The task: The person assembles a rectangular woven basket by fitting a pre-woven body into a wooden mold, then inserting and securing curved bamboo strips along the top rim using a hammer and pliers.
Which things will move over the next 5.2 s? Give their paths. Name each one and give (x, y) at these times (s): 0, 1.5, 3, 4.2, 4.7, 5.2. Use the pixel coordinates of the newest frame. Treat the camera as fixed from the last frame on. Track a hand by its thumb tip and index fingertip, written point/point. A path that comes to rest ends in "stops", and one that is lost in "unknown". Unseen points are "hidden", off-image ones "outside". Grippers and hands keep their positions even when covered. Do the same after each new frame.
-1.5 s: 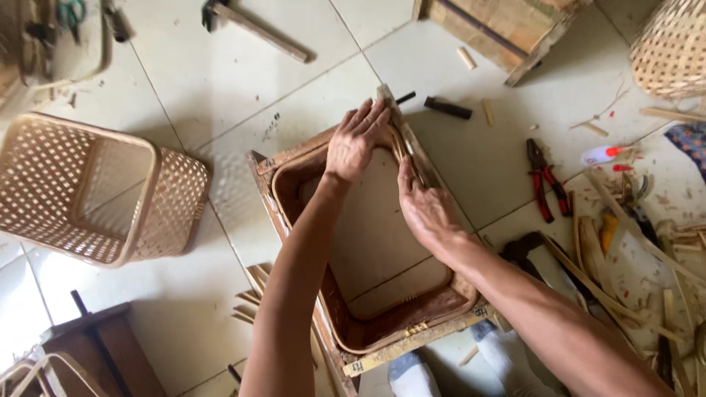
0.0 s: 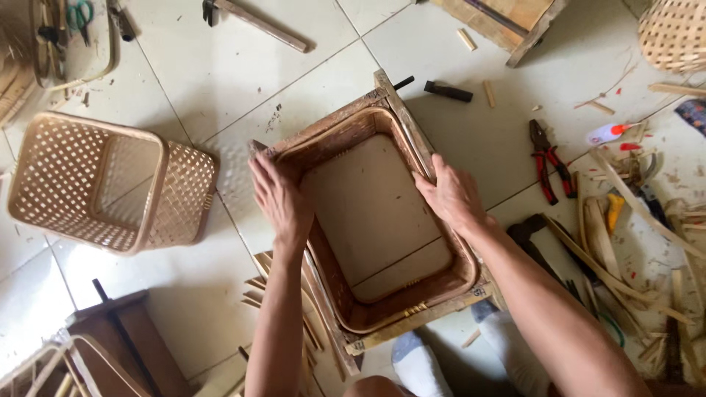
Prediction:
bamboo rim hoop: (373, 218) (383, 205) (370, 213) (378, 201) (380, 201) (394, 218)
left hand: (291, 189)/(260, 145) (321, 223)/(277, 208) (405, 351)/(355, 335) (317, 290)/(282, 276) (336, 280)/(297, 270) (341, 248)/(294, 236)
right hand: (418, 178)/(436, 174) (332, 259)/(336, 236) (429, 215)/(467, 191) (366, 352)/(364, 327) (370, 336)/(368, 322) (340, 226)/(342, 220)

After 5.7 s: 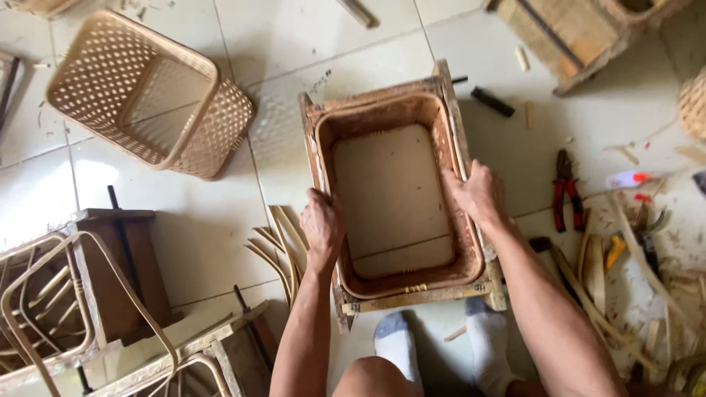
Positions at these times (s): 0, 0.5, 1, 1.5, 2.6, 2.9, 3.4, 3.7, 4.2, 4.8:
woven bamboo basket body: (695, 107) (695, 107) (695, 107) (695, 107) (695, 107) (695, 107) (695, 107) (695, 107) outside (705, 7)
bamboo rim hoop: (399, 195) (407, 200) (400, 198) (396, 200) (385, 187) (404, 190) (396, 201) stops
left hand: (330, 189)/(324, 195) (339, 207)/(328, 204) (347, 235)/(317, 222) (355, 103)/(356, 114) (351, 117)/(344, 124) (347, 191)/(309, 176) (344, 211)/(299, 179) (355, 186)/(316, 159) (326, 190)/(273, 169) (404, 144)/(426, 129)
right hand: (445, 172)/(474, 166) (456, 187)/(473, 186) (461, 207)/(482, 183) (397, 108)/(396, 125) (434, 123)/(444, 112) (448, 177)/(465, 179) (439, 206)/(455, 195) (699, 123)/outside outside (555, 267)/(566, 206)

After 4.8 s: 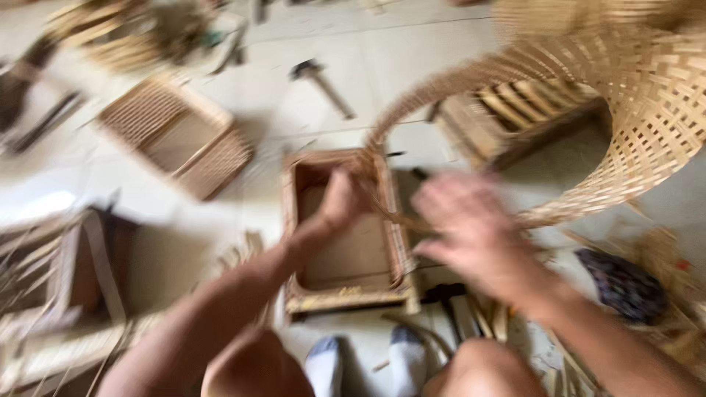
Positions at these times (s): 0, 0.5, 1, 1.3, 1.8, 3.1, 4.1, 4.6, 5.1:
woven bamboo basket body: (552, 127) (419, 131) (359, 125) (394, 116) (384, 141) (379, 207) (363, 246) (356, 232) (352, 235)
left hand: (359, 167)/(379, 165) (214, 140)/(227, 147) (257, 161)/(297, 132) (332, 154)/(357, 129) (359, 164)/(358, 150) unknown
right hand: (428, 255)/(429, 203) (527, 100)/(546, 72) (364, 162)/(396, 136) (369, 161)/(389, 165) (384, 170)/(387, 171) (374, 221)/(378, 238) (364, 235)/(364, 245) (366, 224)/(367, 235) (368, 241)/(382, 244)

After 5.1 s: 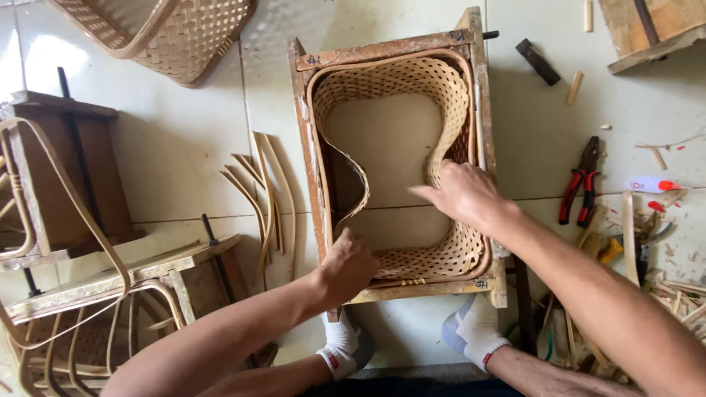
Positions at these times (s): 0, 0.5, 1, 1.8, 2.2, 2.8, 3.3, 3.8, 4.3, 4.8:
woven bamboo basket body: (397, 171) (395, 171) (402, 185) (395, 183) (411, 176) (401, 171) (407, 181) (400, 170) (409, 179) (412, 173)
left hand: (362, 275)/(357, 272) (370, 289)/(376, 271) (362, 303)/(360, 275) (448, 77)/(432, 30) (349, 91)/(299, 40) (327, 98)/(287, 75) (448, 143)/(445, 139) (444, 140)/(441, 135) (326, 108)/(289, 66) (312, 103)/(280, 50)
right hand: (426, 187)/(444, 187) (462, 238)/(454, 207) (462, 273)/(474, 263) (450, 174)/(458, 180) (377, 138)/(378, 120) (363, 163)/(357, 150) (464, 91)/(499, 77) (450, 82)/(475, 76) (363, 185)/(366, 153) (345, 175)/(339, 169)

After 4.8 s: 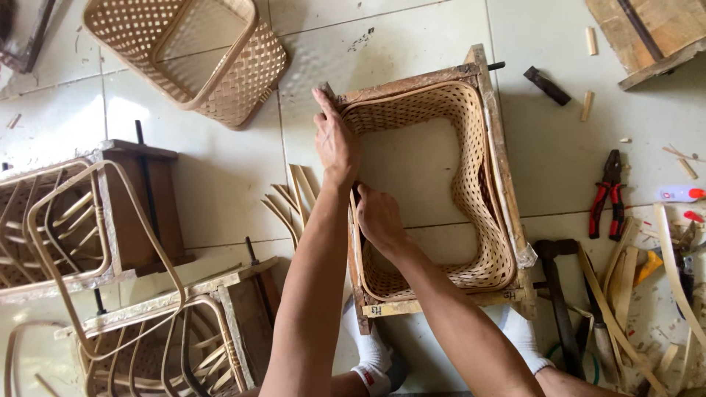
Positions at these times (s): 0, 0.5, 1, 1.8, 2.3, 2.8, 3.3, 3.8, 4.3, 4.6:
woven bamboo basket body: (428, 192) (422, 195) (423, 189) (426, 201) (415, 189) (409, 191) (421, 185) (398, 195) (426, 187) (426, 187)
left hand: (335, 133)/(308, 90) (334, 123)/(311, 90) (342, 113)/(318, 80) (394, 185)/(355, 164) (357, 184)/(323, 164) (346, 188)/(316, 172) (353, 190)/(324, 165) (441, 162)/(437, 154) (423, 175)/(421, 158) (349, 260)/(364, 195)
right hand: (366, 196)/(360, 191) (393, 168)/(395, 172) (435, 144)/(442, 132) (437, 209)/(433, 184) (350, 193)/(333, 193) (362, 146)/(358, 138) (357, 204)/(351, 189) (444, 129)/(455, 117) (474, 196)/(508, 158) (351, 297)/(384, 240)

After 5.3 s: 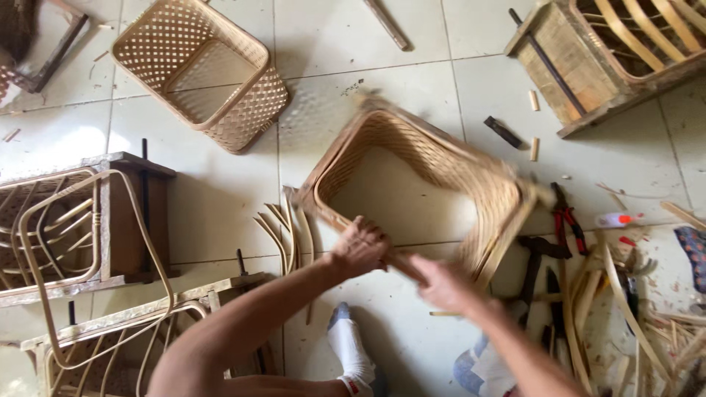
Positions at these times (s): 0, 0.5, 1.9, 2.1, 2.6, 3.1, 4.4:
bamboo rim hoop: (96, 268) (96, 268) (95, 256) (138, 192) (430, 199) (412, 207) (400, 211)
left hand: (386, 270)/(382, 241) (403, 275)/(409, 266) (148, 267)/(160, 272) (206, 272)/(204, 248) (390, 242)/(387, 246) (375, 257)/(363, 260) (416, 176)/(412, 171)
right hand: (421, 288)/(412, 262) (444, 273)/(437, 266) (461, 211)/(447, 194) (509, 100)/(493, 90) (512, 143)/(499, 140) (483, 150)/(478, 141) (479, 170)/(486, 181)

